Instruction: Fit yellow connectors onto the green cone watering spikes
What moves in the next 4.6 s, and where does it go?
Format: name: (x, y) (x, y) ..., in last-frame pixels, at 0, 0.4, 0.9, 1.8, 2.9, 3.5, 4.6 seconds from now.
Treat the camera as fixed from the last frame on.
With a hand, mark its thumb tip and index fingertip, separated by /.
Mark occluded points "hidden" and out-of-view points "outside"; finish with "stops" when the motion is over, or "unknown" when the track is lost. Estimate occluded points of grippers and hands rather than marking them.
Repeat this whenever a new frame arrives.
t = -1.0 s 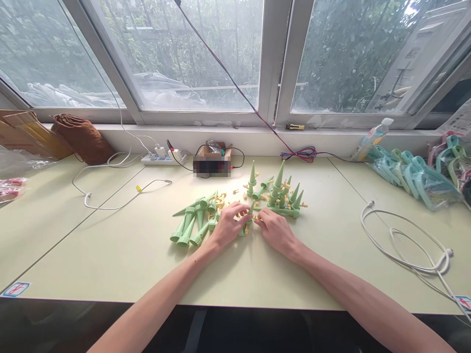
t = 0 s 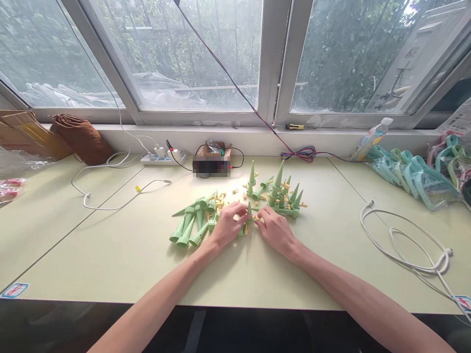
green cone watering spike: (249, 217) (249, 217) (250, 216) (247, 212) (243, 191) (257, 197) (259, 198)
left hand: (250, 214)/(249, 216) (251, 214)/(250, 216) (250, 214)/(249, 216) (248, 212)/(245, 216) (246, 192)/(242, 195) (261, 194)/(256, 199) (243, 201)/(245, 203)
right hand: (258, 220)/(258, 222) (258, 220)/(259, 223) (258, 220)/(259, 224) (259, 217)/(258, 220) (246, 222)/(240, 215) (247, 227)/(240, 223) (245, 229)/(240, 226)

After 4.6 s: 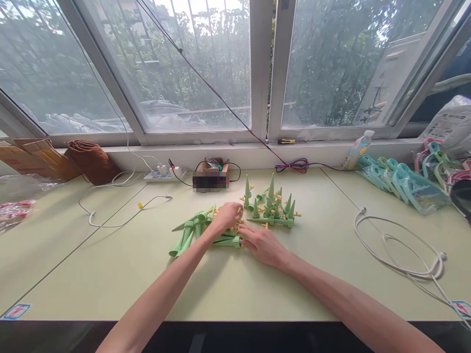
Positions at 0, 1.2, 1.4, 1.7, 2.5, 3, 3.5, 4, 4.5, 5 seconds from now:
green cone watering spike: (227, 239) (230, 236) (231, 238) (240, 227) (244, 219) (233, 219) (226, 216) (221, 215) (222, 218) (224, 219)
yellow connector: hidden hidden hidden (246, 245) (246, 245) (247, 243) (247, 235) (246, 223) (238, 221) (237, 221)
left hand: (241, 213)/(243, 215) (225, 248)/(223, 253) (228, 248)/(224, 250) (235, 219)/(236, 221) (243, 214)/(244, 219) (238, 212)/(234, 216) (222, 205)/(227, 212) (214, 205)/(220, 211) (216, 206)/(221, 214) (218, 207)/(222, 216)
right hand: (244, 241)/(239, 239) (242, 248)/(236, 244) (240, 248)/(236, 241) (250, 228)/(248, 224) (257, 220)/(252, 227) (244, 244)/(245, 241) (250, 236)/(246, 237) (248, 230)/(242, 227) (237, 226)/(239, 228) (239, 220)/(239, 221)

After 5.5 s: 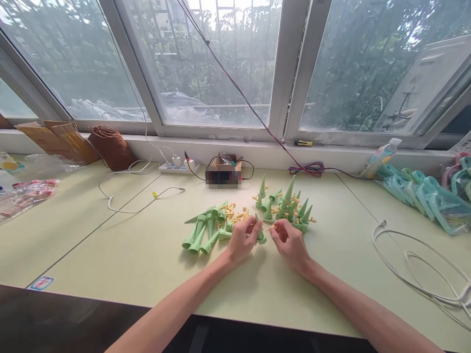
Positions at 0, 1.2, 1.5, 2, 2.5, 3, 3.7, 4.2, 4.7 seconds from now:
green cone watering spike: (260, 232) (260, 229) (261, 229) (260, 229) (259, 229) (260, 229) (259, 227) (261, 229) (266, 223)
left hand: (262, 222)/(256, 233) (264, 222)/(259, 227) (264, 222)/(260, 228) (263, 223)/(259, 228) (263, 224)/(259, 230) (263, 226)/(256, 232) (261, 221)/(258, 226) (264, 226)/(260, 232) (264, 226)/(269, 219)
right hand: (272, 228)/(274, 230) (271, 229)/(271, 232) (271, 229)/(271, 231) (269, 232)/(267, 228) (269, 233)/(266, 228) (269, 234)/(267, 233) (270, 229)/(265, 224) (270, 229)/(268, 227) (274, 225)/(271, 226)

